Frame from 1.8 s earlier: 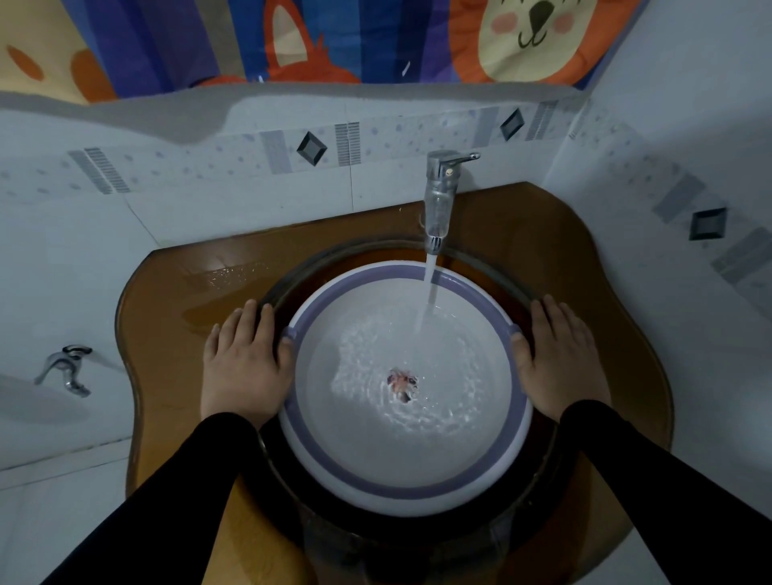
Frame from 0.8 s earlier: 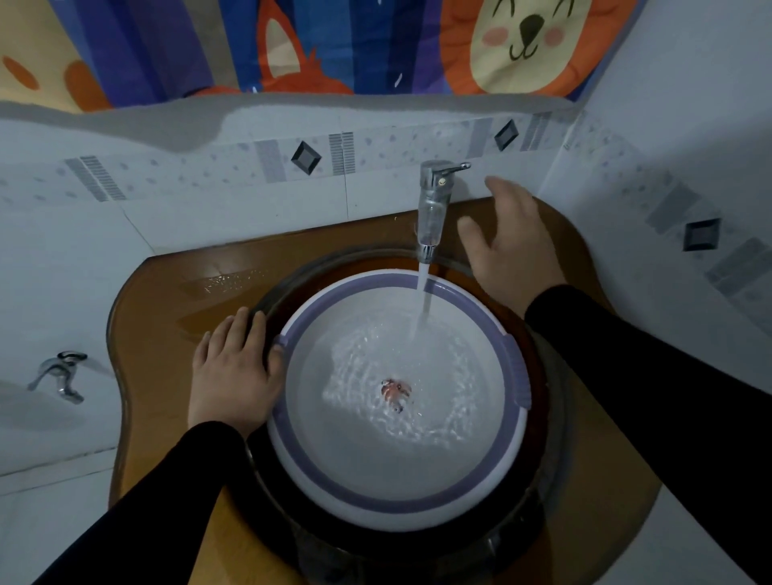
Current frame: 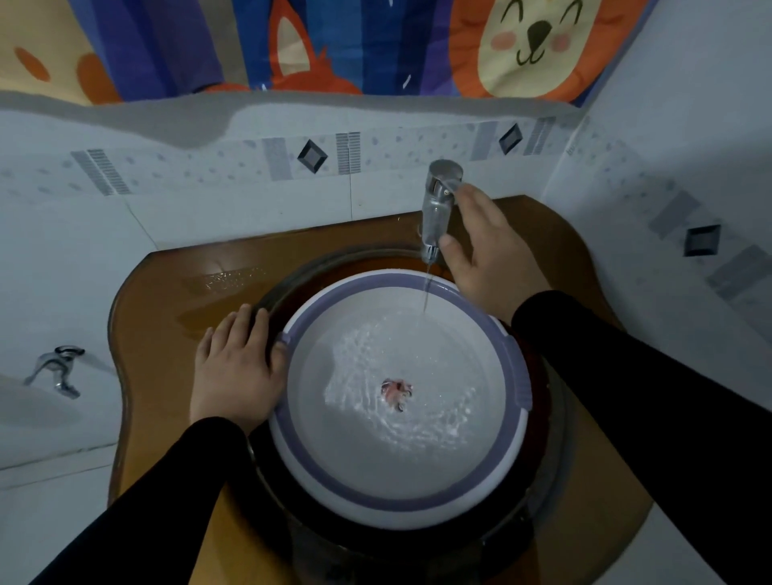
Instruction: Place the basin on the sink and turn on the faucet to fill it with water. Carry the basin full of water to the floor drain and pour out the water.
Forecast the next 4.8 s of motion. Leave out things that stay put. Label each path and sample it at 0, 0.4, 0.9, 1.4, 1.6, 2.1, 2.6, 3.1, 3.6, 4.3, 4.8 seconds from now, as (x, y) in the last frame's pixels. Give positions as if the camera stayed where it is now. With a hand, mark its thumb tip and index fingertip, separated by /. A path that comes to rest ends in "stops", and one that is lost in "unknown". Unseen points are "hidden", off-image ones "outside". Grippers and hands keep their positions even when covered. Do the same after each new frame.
white plastic basin with purple rim: (398, 398) (398, 398) (398, 396) (398, 394) (399, 390) (399, 394) (375, 415) (237, 430) outside outside outside
left hand: (282, 336)/(262, 313) (276, 339)/(260, 314) (279, 326)/(277, 347) (285, 346)/(272, 345) (284, 341)/(274, 345) (266, 325)/(257, 341) (206, 336)/(202, 357) outside outside outside outside
right hand: (445, 233)/(459, 186) (486, 303)/(495, 281) (505, 345)/(515, 344) (507, 338)/(502, 350) (510, 339)/(500, 355) (526, 335)/(521, 337) (518, 343)/(505, 339) (392, 269)/(393, 314) (120, 313)/(142, 349) outside outside

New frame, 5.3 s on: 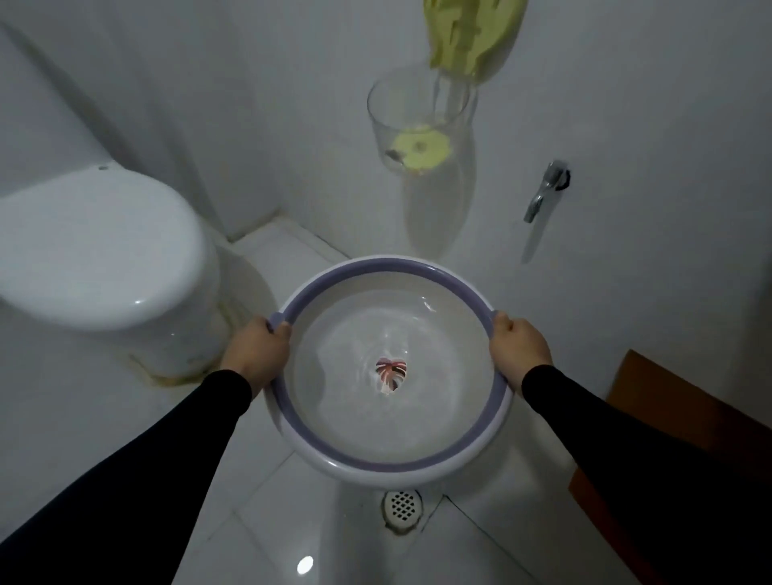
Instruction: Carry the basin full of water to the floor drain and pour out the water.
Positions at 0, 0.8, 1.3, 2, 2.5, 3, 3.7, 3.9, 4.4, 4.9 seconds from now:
white plastic basin with purple rim: (390, 370) (387, 436) (395, 431) (398, 428) (399, 425) stops
left hand: (283, 318)/(274, 336) (315, 404)/(311, 413) (327, 414)/(326, 415) (332, 407)/(332, 415) (333, 404)/(334, 410) (335, 400)/(337, 403) stops
right hand: (504, 311)/(498, 332) (451, 403)/(450, 411) (455, 402)/(454, 408) (460, 400)/(459, 403) (460, 397)/(458, 405) (462, 397)/(461, 403) (463, 396)/(463, 403) stops

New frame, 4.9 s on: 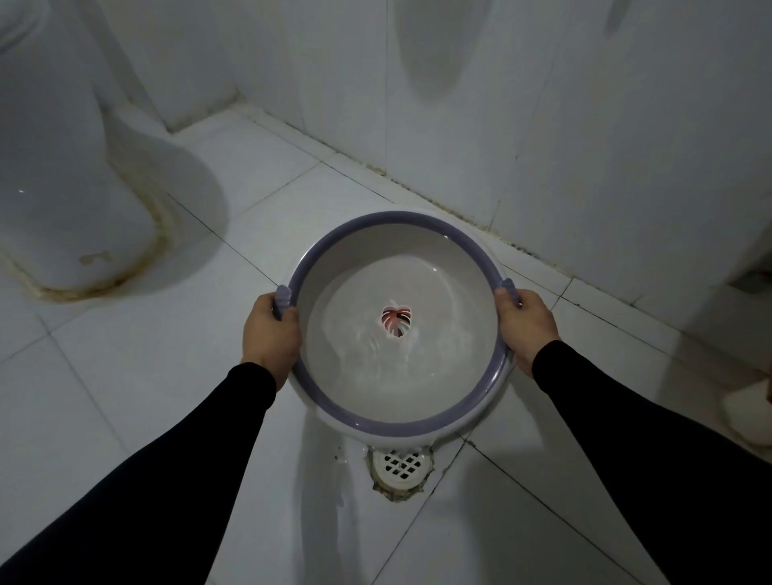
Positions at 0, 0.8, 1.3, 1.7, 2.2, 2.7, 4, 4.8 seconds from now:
right hand: (505, 278)/(497, 303) (506, 282)/(498, 305) (506, 284)/(500, 302) (506, 286)/(502, 303) (506, 286)/(500, 303) (508, 286)/(500, 303) (516, 286)/(506, 301) (518, 288)/(508, 302)

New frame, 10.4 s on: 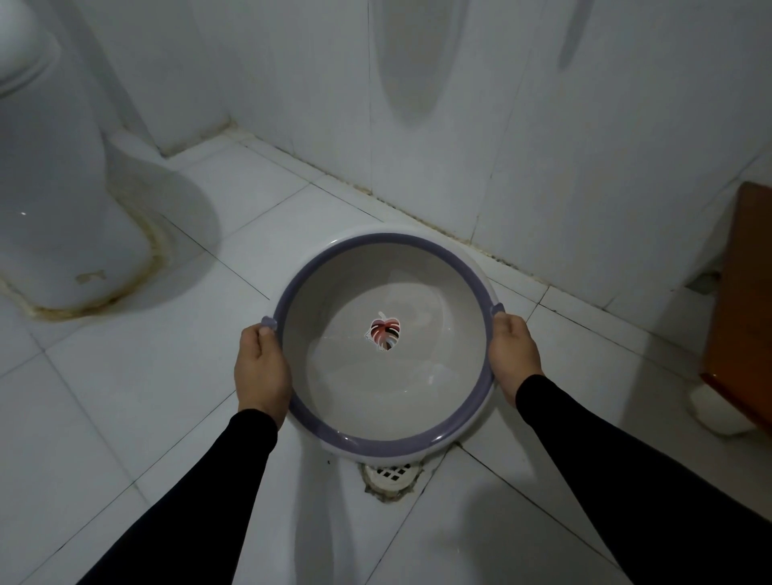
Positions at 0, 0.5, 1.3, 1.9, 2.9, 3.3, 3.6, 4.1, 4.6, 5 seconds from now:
left hand: (263, 322)/(276, 326) (262, 328)/(276, 331) (259, 333)/(276, 335) (258, 335)/(276, 342) (258, 336)/(277, 348) (254, 339)/(274, 347) (253, 338)/(274, 347) (255, 344)/(276, 356) (255, 345)/(276, 361) (253, 347)/(273, 365)
right hand: (501, 307)/(492, 317) (503, 312)/(494, 319) (505, 315)/(495, 321) (507, 318)/(496, 323) (509, 320)/(498, 326) (507, 320)/(495, 328) (509, 322)/(496, 327) (515, 326)/(494, 329) (518, 332)/(495, 334) (518, 337)/(499, 341)

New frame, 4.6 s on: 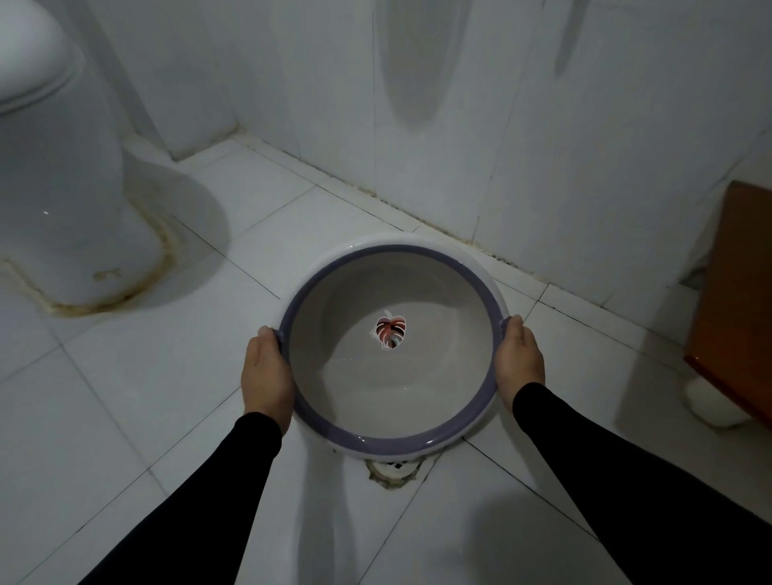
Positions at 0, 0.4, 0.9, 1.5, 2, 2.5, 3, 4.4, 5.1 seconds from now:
right hand: (516, 325)/(494, 327) (517, 330)/(499, 334) (518, 328)/(497, 332) (518, 335)/(501, 335) (519, 333)/(499, 336) (519, 332)/(499, 337) (520, 333)/(499, 336) (526, 339)/(506, 341) (529, 333)/(506, 345)

